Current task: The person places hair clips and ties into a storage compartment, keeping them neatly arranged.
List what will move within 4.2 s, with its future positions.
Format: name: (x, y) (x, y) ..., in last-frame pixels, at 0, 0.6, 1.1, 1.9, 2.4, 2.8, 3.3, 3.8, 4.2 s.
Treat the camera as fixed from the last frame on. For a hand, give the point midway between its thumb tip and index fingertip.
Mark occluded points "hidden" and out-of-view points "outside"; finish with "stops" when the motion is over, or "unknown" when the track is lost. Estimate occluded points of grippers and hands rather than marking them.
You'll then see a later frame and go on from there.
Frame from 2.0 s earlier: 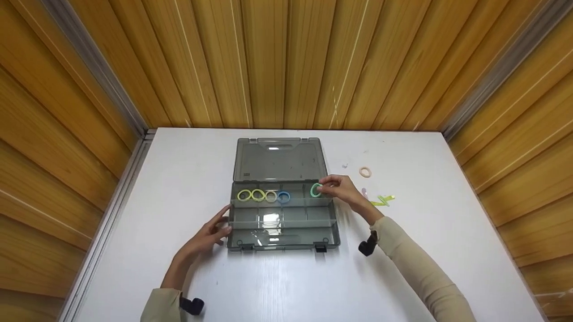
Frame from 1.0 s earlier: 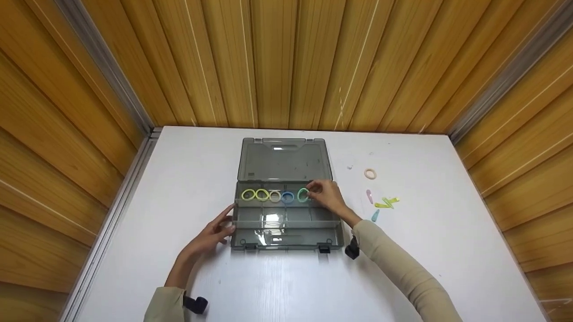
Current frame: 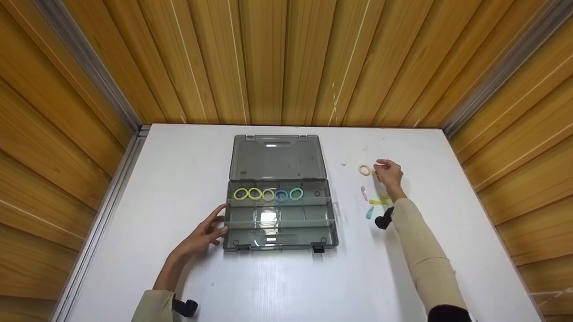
peach hair tie: (364, 170) (360, 178) (349, 174) (315, 187) (309, 192) stops
right hand: (380, 167) (368, 177) (358, 173) (320, 186) (316, 189) (317, 191) (326, 190) (361, 184) (382, 190)

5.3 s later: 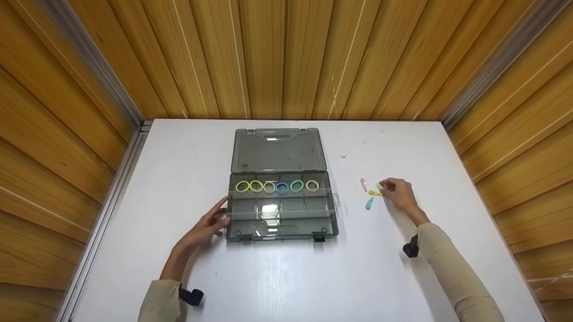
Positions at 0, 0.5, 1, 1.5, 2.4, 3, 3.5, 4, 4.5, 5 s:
light green hair clip: (380, 187) (373, 182) (346, 174) (309, 184) (250, 198) (243, 207) stops
right hand: (387, 190) (381, 183) (352, 179) (315, 187) (256, 202) (250, 210) (249, 210) (272, 194) (325, 178) (369, 183)

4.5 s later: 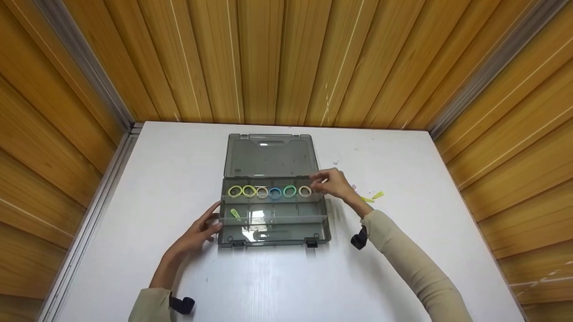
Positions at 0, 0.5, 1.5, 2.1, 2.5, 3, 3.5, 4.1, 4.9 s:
pink hair clip: (355, 188) (355, 188) (346, 184) (305, 188) (276, 201) (260, 212) stops
right hand: (317, 184) (360, 190) (353, 186) (310, 191) (282, 205) (267, 214) (266, 215) (279, 209) (359, 193)

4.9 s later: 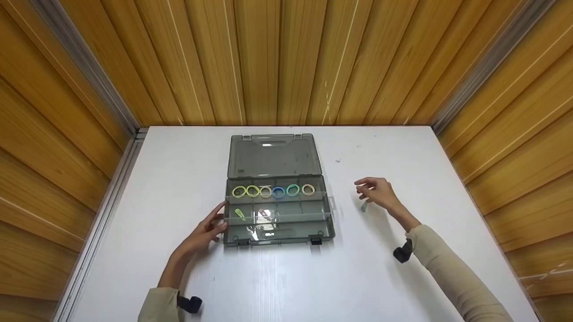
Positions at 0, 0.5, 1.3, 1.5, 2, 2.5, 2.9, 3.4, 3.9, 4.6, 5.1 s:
light blue hair clip: (364, 207) (364, 207) (362, 207) (358, 205) (337, 193) (297, 200) (289, 209) stops
right hand: (362, 189) (372, 206) (366, 211) (365, 207) (341, 197) (303, 203) (296, 212) (295, 213) (296, 212) (327, 194) (370, 191)

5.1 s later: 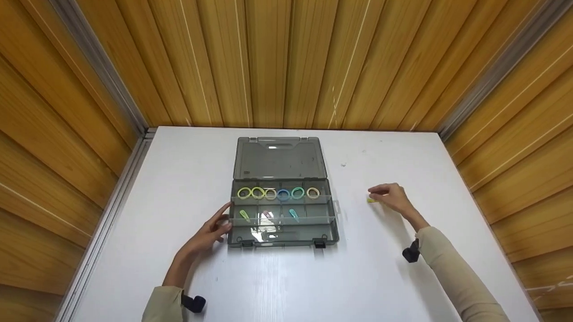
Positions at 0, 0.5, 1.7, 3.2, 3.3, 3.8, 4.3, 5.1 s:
yellow hair clip: (372, 200) (371, 198) (357, 200) (306, 211) (307, 211) (310, 213) stops
right hand: (375, 197) (375, 205) (361, 203) (313, 214) (314, 214) (317, 215) (337, 199) (395, 195)

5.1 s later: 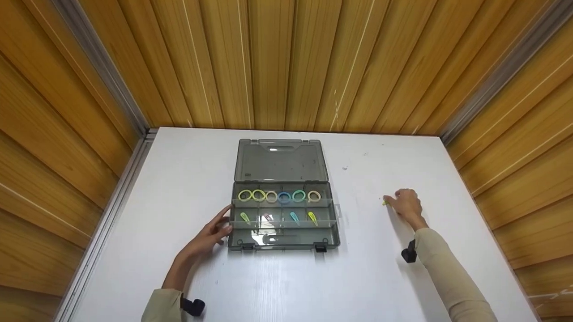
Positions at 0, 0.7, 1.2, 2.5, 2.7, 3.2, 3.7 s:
yellow hair clip: (386, 202) (386, 199) (384, 200) (312, 194) (294, 205) (281, 216) (281, 216)
right hand: (397, 199) (392, 202) (391, 205) (318, 197) (299, 205) (287, 217) (288, 219)

